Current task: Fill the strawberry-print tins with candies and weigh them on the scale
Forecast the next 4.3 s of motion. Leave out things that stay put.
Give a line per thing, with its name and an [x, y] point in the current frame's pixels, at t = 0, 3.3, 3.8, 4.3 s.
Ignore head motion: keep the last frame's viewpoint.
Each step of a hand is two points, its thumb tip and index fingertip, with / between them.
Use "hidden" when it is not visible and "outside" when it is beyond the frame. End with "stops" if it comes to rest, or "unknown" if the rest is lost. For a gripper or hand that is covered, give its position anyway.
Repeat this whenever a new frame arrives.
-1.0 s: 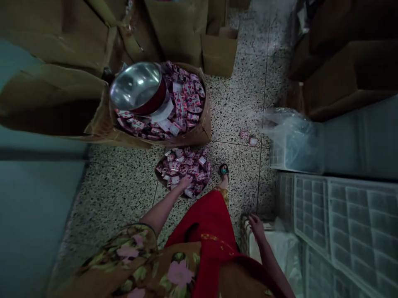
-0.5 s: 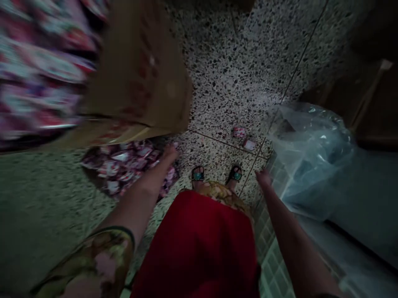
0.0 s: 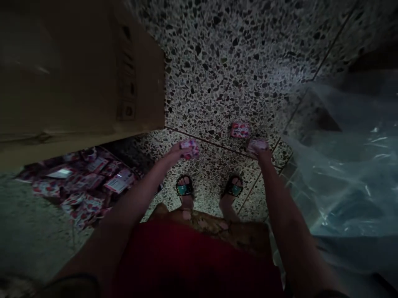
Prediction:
right hand: [254, 145]/[260, 144] [147, 156]/[157, 162] [149, 168]/[149, 165] [66, 181]/[67, 170]

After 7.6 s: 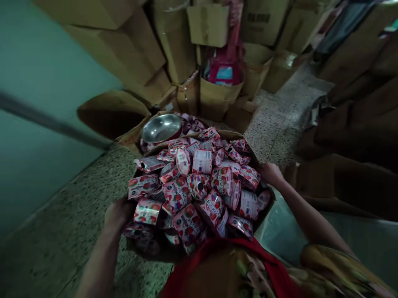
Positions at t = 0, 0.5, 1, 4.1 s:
cardboard tray of strawberry-print tins: [196, 192] [263, 146] [288, 123] [286, 136]
left hand: [133, 198]/[134, 200] [219, 125]/[218, 127] [252, 96]/[251, 98] [250, 111]/[247, 113]
right hand: [258, 169]/[259, 172] [318, 170]/[316, 174] [337, 161]/[334, 165] [330, 168]/[326, 174]

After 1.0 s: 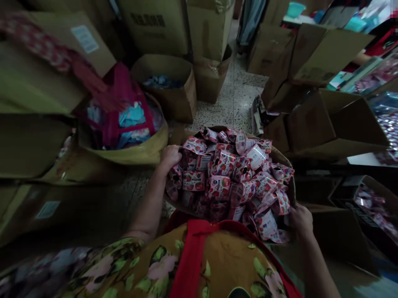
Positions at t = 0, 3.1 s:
left hand: [178, 154]/[181, 151] [188, 161]/[187, 160]

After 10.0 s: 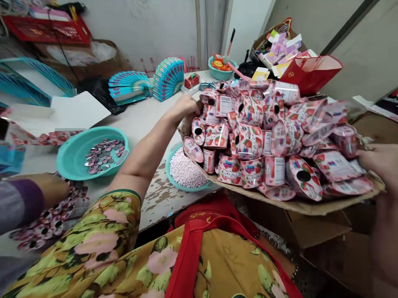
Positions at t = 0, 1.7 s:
cardboard tray of strawberry-print tins: [274, 145] [204, 98]
left hand: [200, 103]/[194, 107] [192, 144]/[186, 141]

